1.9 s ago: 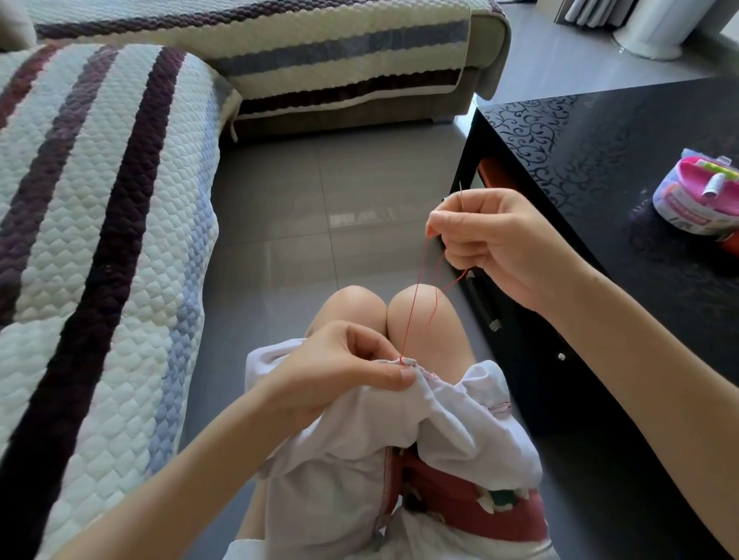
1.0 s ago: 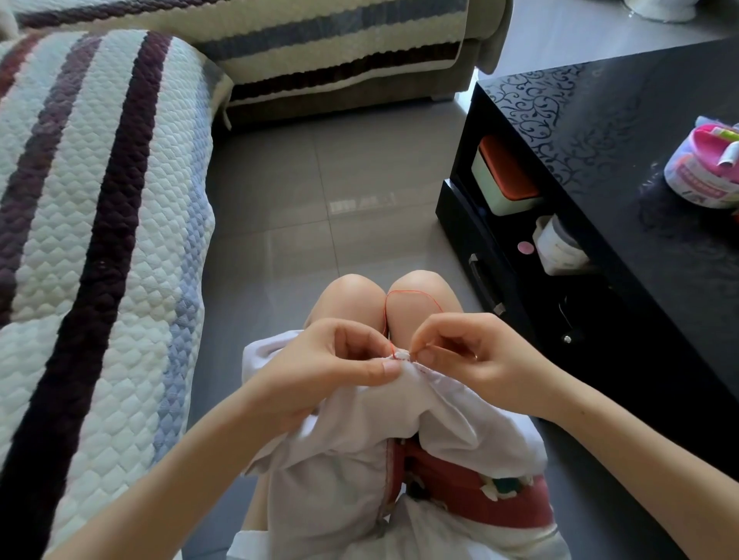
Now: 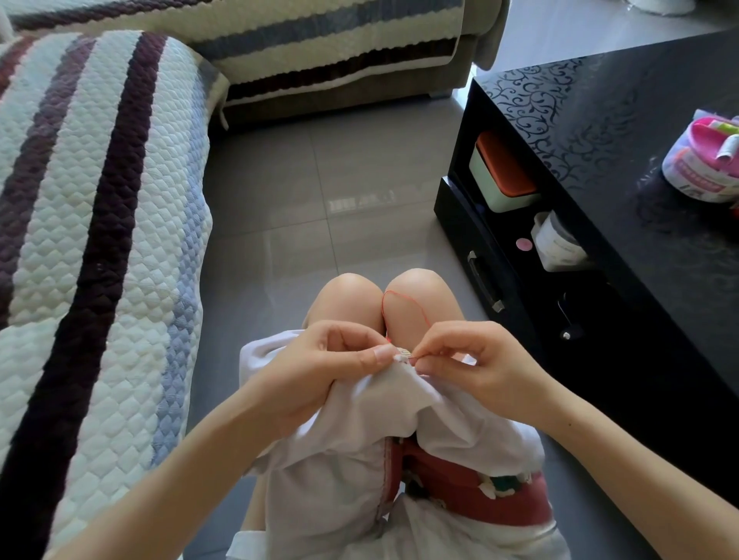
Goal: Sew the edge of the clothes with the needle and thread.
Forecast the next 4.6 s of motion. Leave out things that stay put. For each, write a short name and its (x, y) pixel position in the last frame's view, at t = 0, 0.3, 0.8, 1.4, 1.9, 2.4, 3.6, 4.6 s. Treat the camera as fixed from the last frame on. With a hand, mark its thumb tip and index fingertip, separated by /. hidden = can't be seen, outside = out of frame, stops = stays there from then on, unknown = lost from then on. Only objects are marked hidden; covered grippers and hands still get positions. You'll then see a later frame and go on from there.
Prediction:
sewing needle with red thread: (410, 357) (409, 350) (401, 338) (514, 242) (529, 231) (416, 258) (470, 230) (467, 220)
left hand: (395, 357)/(407, 369) (409, 348)/(414, 359) (406, 335)/(414, 344) (398, 327)/(392, 335) (406, 203)/(398, 209) (408, 191)/(413, 196) (409, 369)/(404, 367) (410, 380)/(406, 375)
right hand: (414, 361)/(410, 363) (412, 357)/(395, 357) (407, 342)/(396, 340) (498, 263)/(484, 271) (499, 221)/(490, 233) (407, 259)/(412, 183) (458, 207)/(447, 200) (432, 245)/(442, 253)

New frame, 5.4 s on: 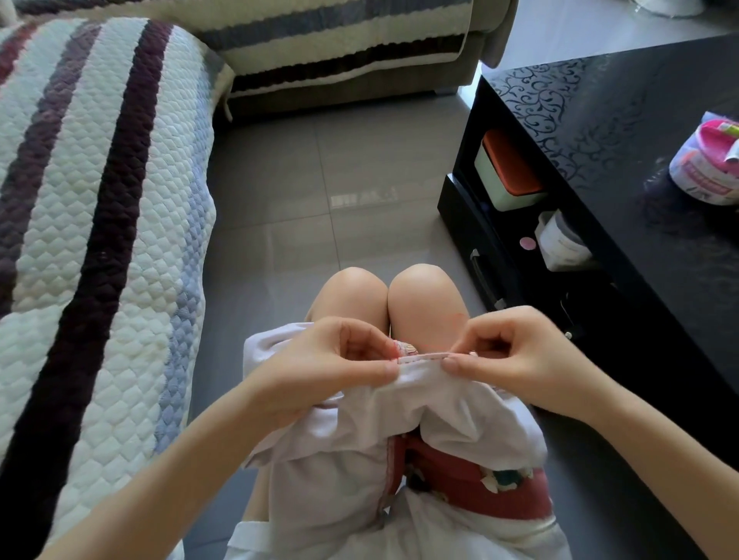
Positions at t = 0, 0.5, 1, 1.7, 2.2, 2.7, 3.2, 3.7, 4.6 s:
white garment with red band: (401, 430) (406, 431) (410, 419) (408, 418) (410, 415) (410, 418) (408, 424) (408, 426) (415, 438)
sewing needle with red thread: (462, 349) (475, 349) (463, 353) (456, 352) (456, 343) (436, 317) (432, 325) (529, 243) (453, 268)
left hand: (406, 374)/(409, 363) (440, 362)/(442, 363) (441, 356)/(442, 358) (447, 353)/(442, 358) (438, 339)/(439, 346) (425, 323)/(432, 325) (431, 320)/(435, 323) (442, 311)/(442, 317) (470, 202)/(492, 213)
right hand: (429, 370)/(447, 376) (471, 359)/(467, 358) (462, 348)/(461, 357) (456, 352)/(452, 362) (460, 354)/(451, 354) (451, 319)/(427, 311) (439, 312)/(434, 318) (517, 268)/(496, 276) (452, 274)/(444, 271)

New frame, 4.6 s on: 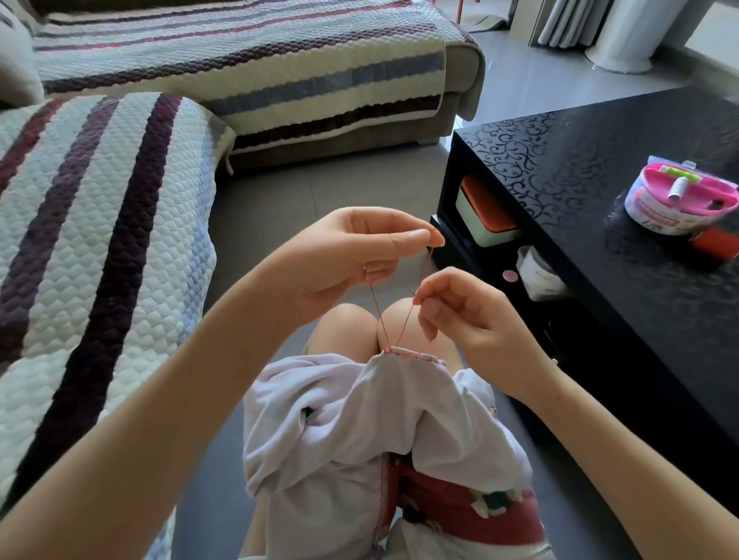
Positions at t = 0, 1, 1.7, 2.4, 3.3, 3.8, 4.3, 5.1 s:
sewing needle with red thread: (420, 298) (511, 190) (427, 353) (444, 260) (450, 249) (403, 369) stops
left hand: (427, 243)/(445, 252) (416, 372)/(410, 377) (416, 374)/(411, 375) (410, 374)/(401, 370) (411, 390)/(403, 383) (392, 389)/(400, 382) (394, 386)/(400, 381) (396, 384)/(404, 382)
right hand: (423, 304)/(415, 301) (513, 185)/(508, 182) (416, 365)/(427, 378) (438, 261)/(451, 285) (445, 242)/(454, 266) (412, 365)/(405, 375) (410, 366)/(401, 372) (408, 377)/(397, 380)

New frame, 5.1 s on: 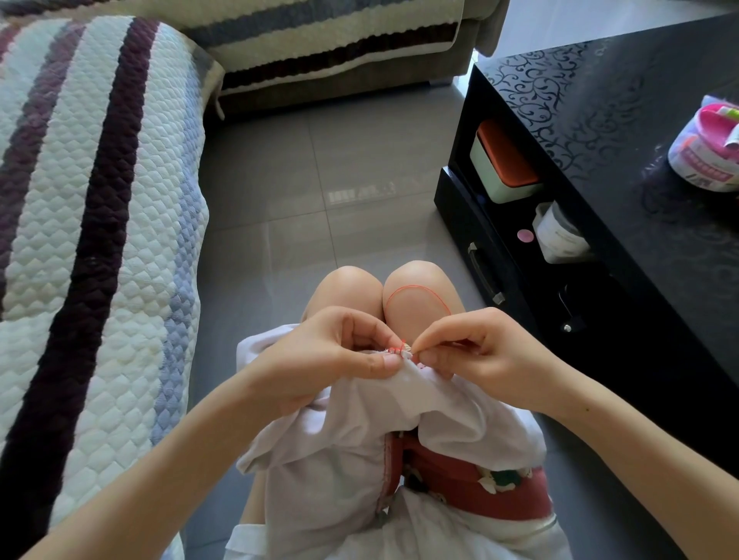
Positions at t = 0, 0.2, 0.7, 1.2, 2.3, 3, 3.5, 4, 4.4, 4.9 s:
sewing needle with red thread: (412, 351) (413, 351) (414, 348) (407, 341) (543, 238) (425, 248) (499, 190) (605, 132) (421, 320) (440, 276)
left hand: (405, 365)/(414, 363) (408, 365)/(417, 363) (420, 365)/(416, 361) (414, 344)/(418, 347) (400, 311)/(405, 318) (441, 182)/(454, 196) (440, 302)/(422, 308) (412, 360)/(405, 368) (419, 365)/(408, 369) (417, 370)/(405, 377)
right hand: (418, 356)/(406, 359) (416, 354)/(407, 360) (416, 353)/(404, 351) (416, 349)/(414, 350) (522, 239)/(507, 255) (430, 254)/(425, 256) (493, 184)/(489, 201) (593, 135)/(602, 125) (417, 321)/(399, 320) (425, 275)/(432, 292)

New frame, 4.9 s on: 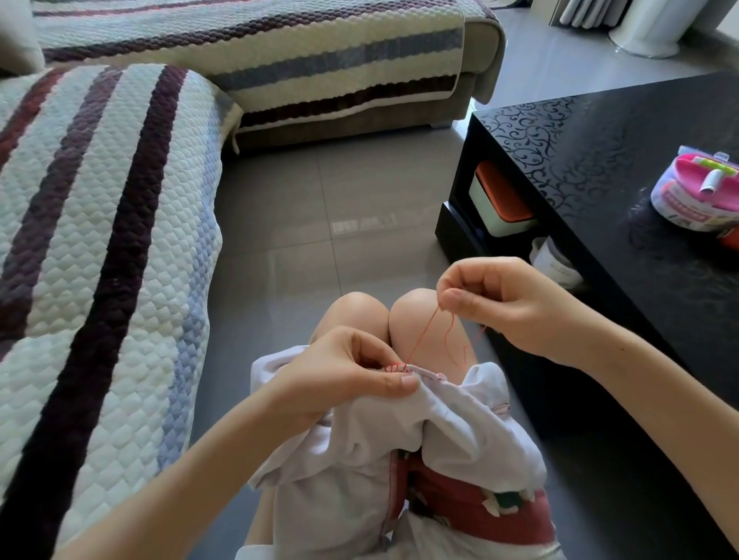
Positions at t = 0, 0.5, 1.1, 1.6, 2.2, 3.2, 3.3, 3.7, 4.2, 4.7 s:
sewing needle with red thread: (446, 300) (427, 329) (411, 368) (411, 369) (417, 368) (409, 354) (403, 363) (406, 365) (514, 274) (479, 266)
left hand: (425, 385)/(414, 391) (412, 382)/(409, 387) (401, 375)/(407, 381) (402, 377)/(410, 378) (405, 372)/(414, 377) (410, 356)/(415, 361) (402, 354)/(413, 363) (409, 357)/(412, 364) (424, 330)/(429, 336) (415, 232)/(414, 236)
right hand: (432, 298)/(439, 314) (422, 328)/(417, 335) (411, 361)/(408, 367) (410, 361)/(409, 370) (415, 364)/(411, 366) (404, 347)/(401, 346) (400, 353)/(400, 352) (406, 353)/(401, 362) (511, 281)/(494, 289) (473, 259)/(469, 273)

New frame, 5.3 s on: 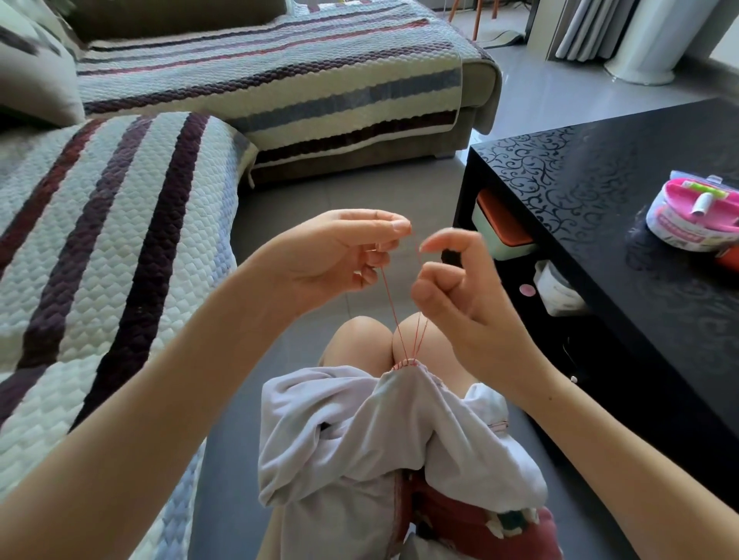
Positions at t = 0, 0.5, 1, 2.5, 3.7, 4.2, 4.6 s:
sewing needle with red thread: (421, 289) (496, 219) (456, 270) (424, 368) (413, 382) (425, 384) (417, 371)
left hand: (412, 234)/(409, 243) (422, 375)/(414, 384) (412, 381)/(407, 383) (408, 396)/(406, 395) (402, 398)/(406, 395) (420, 387)/(422, 390) (411, 369)/(416, 375)
right hand: (410, 281)/(419, 262) (492, 197)/(487, 209) (450, 255)/(441, 256) (429, 363)/(427, 371) (413, 380)/(407, 378) (436, 368)/(426, 375) (429, 378)/(410, 353)

